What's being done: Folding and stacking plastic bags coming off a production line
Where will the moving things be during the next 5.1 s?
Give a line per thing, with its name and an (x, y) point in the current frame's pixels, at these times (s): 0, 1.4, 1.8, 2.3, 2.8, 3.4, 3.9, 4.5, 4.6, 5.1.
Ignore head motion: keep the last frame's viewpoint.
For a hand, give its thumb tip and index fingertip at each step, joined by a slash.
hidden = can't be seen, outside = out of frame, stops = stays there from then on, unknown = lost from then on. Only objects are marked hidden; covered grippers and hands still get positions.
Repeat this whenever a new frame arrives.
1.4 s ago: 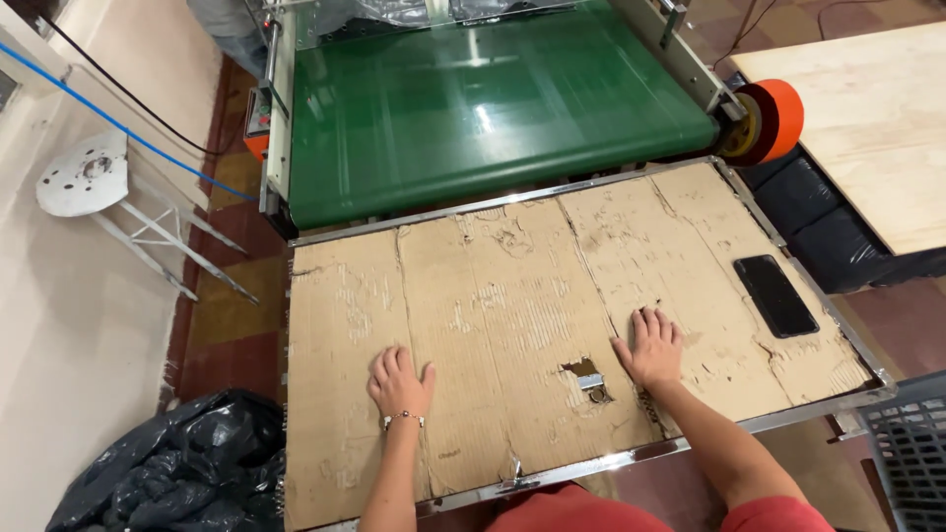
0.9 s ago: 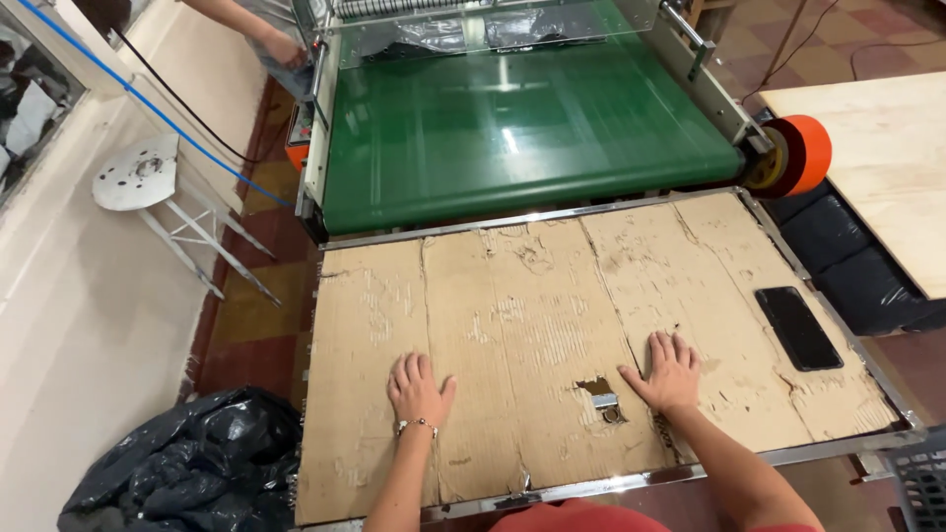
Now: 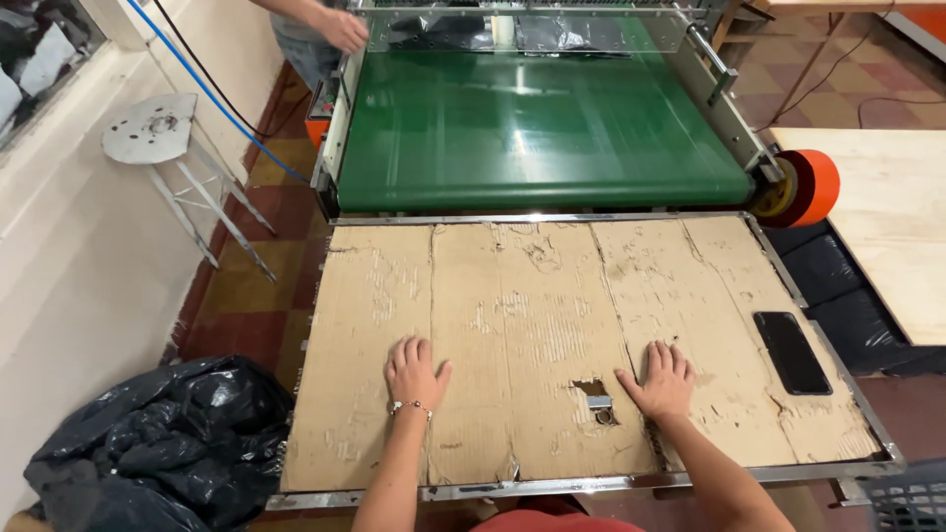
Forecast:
dark gray plastic bag bundle: (440, 33) (440, 33) (440, 33) (440, 33) (440, 33) (440, 33) (431, 178) (438, 312) (436, 316) (438, 337)
dark gray plastic bag bundle: (569, 33) (569, 33) (569, 33) (569, 33) (569, 33) (569, 33) (618, 154) (645, 248) stops
left hand: (449, 366)/(428, 344) (445, 359)/(422, 340) (445, 359)/(428, 340) (450, 360)/(430, 344) (476, 323)/(464, 320) (472, 219)/(473, 230) (436, 219)/(441, 229) (448, 413)/(432, 460) (448, 450)/(425, 491) (421, 321)/(430, 310)
right hand: (615, 371)/(650, 343) (619, 373)/(627, 343) (624, 376)/(633, 346) (628, 378)/(634, 351) (628, 351)/(628, 341) (639, 231)/(627, 233) (642, 219)/(633, 233) (572, 356)/(545, 367) (546, 363)/(543, 364) (534, 390)/(537, 360)

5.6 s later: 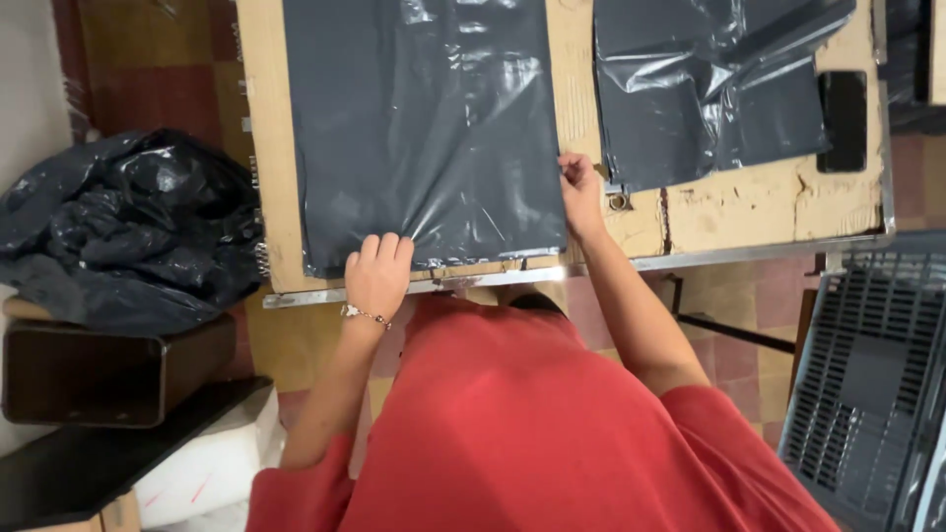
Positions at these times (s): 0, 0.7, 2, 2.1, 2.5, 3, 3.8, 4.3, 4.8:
dark gray plastic bag bundle: (426, 118) (425, 140) (446, 114) (445, 96) (445, 65) (440, 101) (448, 205) (459, 203) (473, 223)
left hand: (404, 248)/(402, 250) (367, 249)/(367, 233) (322, 89)/(308, 99) (314, 77)/(302, 82) (321, 75)/(306, 80) (385, 95)/(409, 105) (435, 184)/(404, 141) (401, 302)/(386, 244) (421, 201)/(432, 223)
right hand: (551, 173)/(558, 160) (522, 140)/(523, 112) (550, 55)/(552, 53) (554, 45)/(553, 47) outside (508, 6)/outside (460, 221)/(462, 164) (507, 200)/(517, 158) (484, 287)/(483, 296)

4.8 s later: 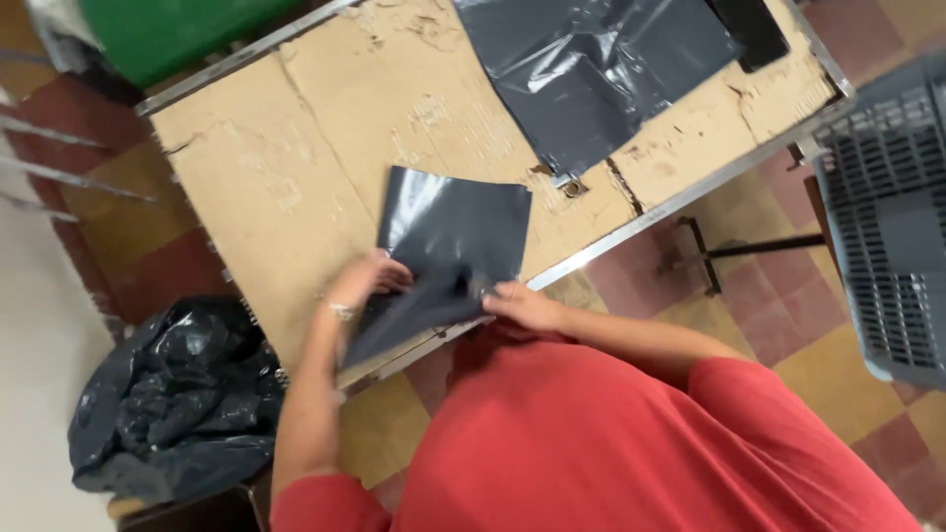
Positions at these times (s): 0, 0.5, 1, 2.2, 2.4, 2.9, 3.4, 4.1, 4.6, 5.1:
dark gray plastic bag bundle: (443, 259) (390, 269) stops
dark gray plastic bag bundle: (591, 59) (591, 59) outside outside outside outside (700, 77) (590, 55) (585, 49) (573, 42)
left hand: (393, 260)/(413, 274) (320, 270)/(303, 266) (615, 192)/(595, 144) (621, 163)/(576, 145) (577, 169)/(564, 151) (631, 146)/(593, 123) (587, 293)/(593, 275) (454, 53)/(444, 62) (449, 106)/(435, 104) (498, 246)/(497, 221)
right hand: (481, 310)/(487, 318) (565, 201)/(554, 199) outside outside outside/(703, 2) (684, 19)/(686, 3) (806, 168)/(791, 146) outside outside (724, 145)/(731, 141)

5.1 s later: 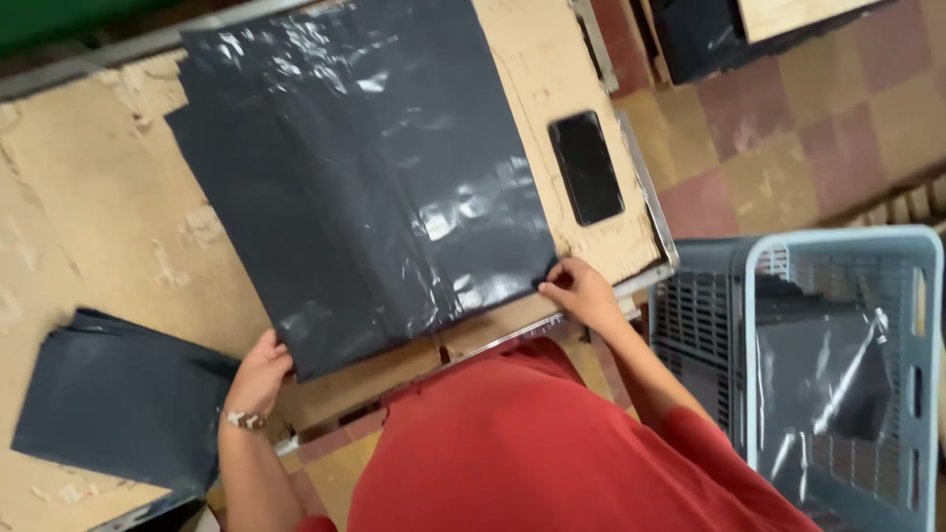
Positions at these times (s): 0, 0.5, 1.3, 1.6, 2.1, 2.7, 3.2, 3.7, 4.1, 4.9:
dark gray plastic bag bundle: (362, 177) (374, 186) (374, 190) (384, 199) (387, 192) (393, 190) (384, 187) (412, 254) (409, 262) (487, 259)
left hand: (298, 355)/(304, 322) (299, 319)/(306, 308) (322, 325)/(307, 325) (313, 329)/(316, 336) (319, 334)/(301, 345) (325, 336)/(314, 350) (344, 228)/(346, 218) (286, 207)/(284, 206) (366, 355)/(363, 344) (426, 239)/(408, 240)
right hand: (539, 289)/(551, 281) (546, 269)/(555, 267) (525, 240)/(541, 226) (429, 63)/(431, 17) (435, 59)/(439, 30) (439, 38)/(441, 28) (414, 52)/(417, 33) (522, 263)/(513, 262) (440, 328)/(420, 305) (528, 301)/(524, 296)

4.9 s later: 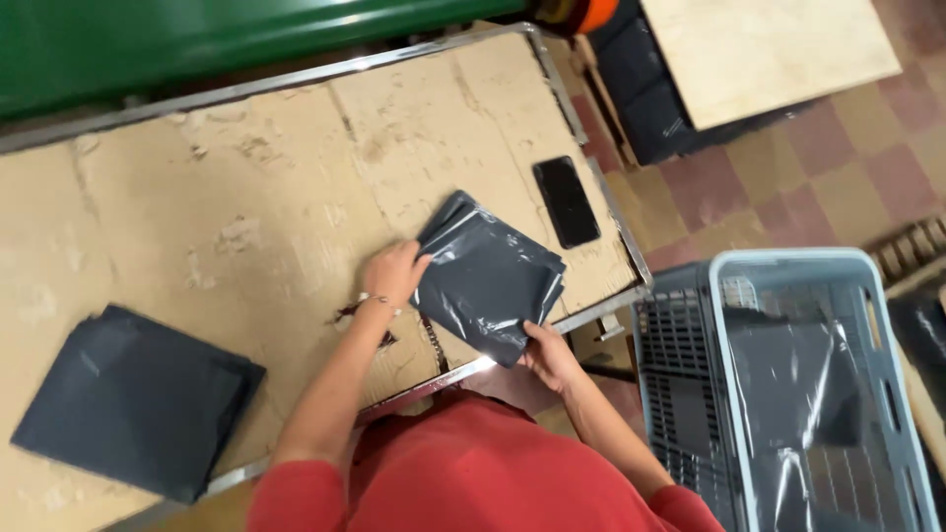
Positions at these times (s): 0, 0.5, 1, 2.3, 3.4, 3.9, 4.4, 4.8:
dark gray plastic bag bundle: (137, 402) (137, 402) (174, 398) (737, 342) hidden hidden hidden hidden
dark gray plastic bag bundle: (485, 278) (491, 292) (177, 384) (750, 338) hidden hidden hidden hidden
dark gray plastic bag bundle: hidden hidden hidden (143, 108) (143, 108) (118, 86) (156, 169) (181, 217)
left hand: (431, 258)/(415, 259) (419, 330)/(408, 319) (90, 363)/(66, 370) (367, 392)/(357, 372) (236, 484)/(235, 477) (123, 496)/(137, 493) outside/(57, 330) outside/(15, 473)
right hand: (523, 318)/(519, 316) (486, 303)/(494, 283) (242, 393)/(256, 385) (757, 395)/(755, 408) (259, 202)/(283, 173) (175, 186)/(203, 180) (162, 273)/(175, 273) (290, 344)/(298, 319)

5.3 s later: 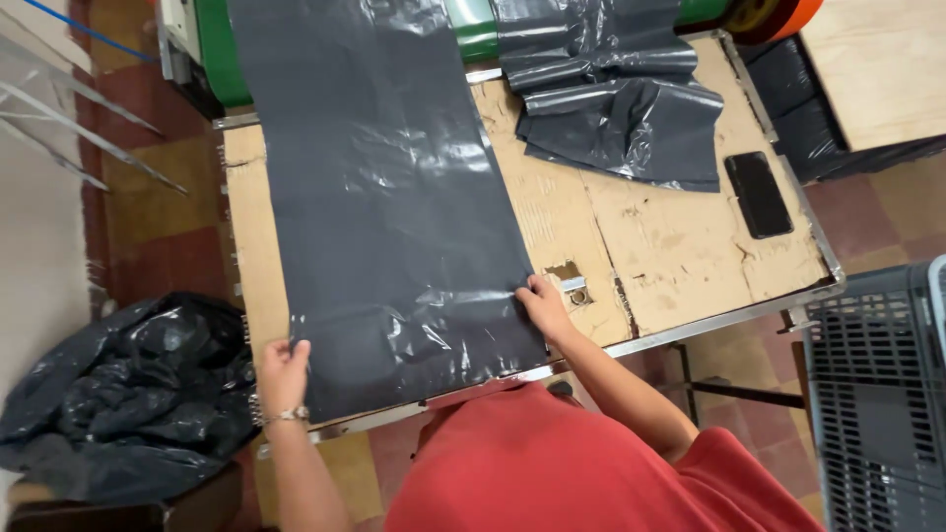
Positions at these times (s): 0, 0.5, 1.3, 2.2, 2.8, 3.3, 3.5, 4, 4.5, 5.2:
dark gray plastic bag bundle: (392, 199) (416, 286) (402, 215) (400, 211) (408, 243) (415, 248) (411, 240) (452, 295) (424, 290) (469, 248)
dark gray plastic bag bundle: (609, 81) (609, 81) (609, 81) (609, 81) (609, 81) (609, 81) (609, 81) (609, 81) (609, 81) (607, 55)
left hand: (308, 339)/(292, 340) (269, 454)/(267, 422) (282, 169)/(271, 176) (317, 171)/(362, 172) (312, 247)/(273, 235) (414, 270)/(371, 234) (387, 340)/(355, 293) (422, 302)/(420, 314) (357, 286)/(340, 282) (573, 212)/(566, 207)
right hand: (517, 293)/(520, 295) (672, 358)/(643, 350) (465, 115)/(475, 106) (443, 104)/(451, 86) (504, 286)/(497, 227) (476, 226)/(480, 179) (523, 243)/(515, 185) (464, 362)/(470, 362) (575, 277)/(581, 251) (692, 106)/(708, 90)

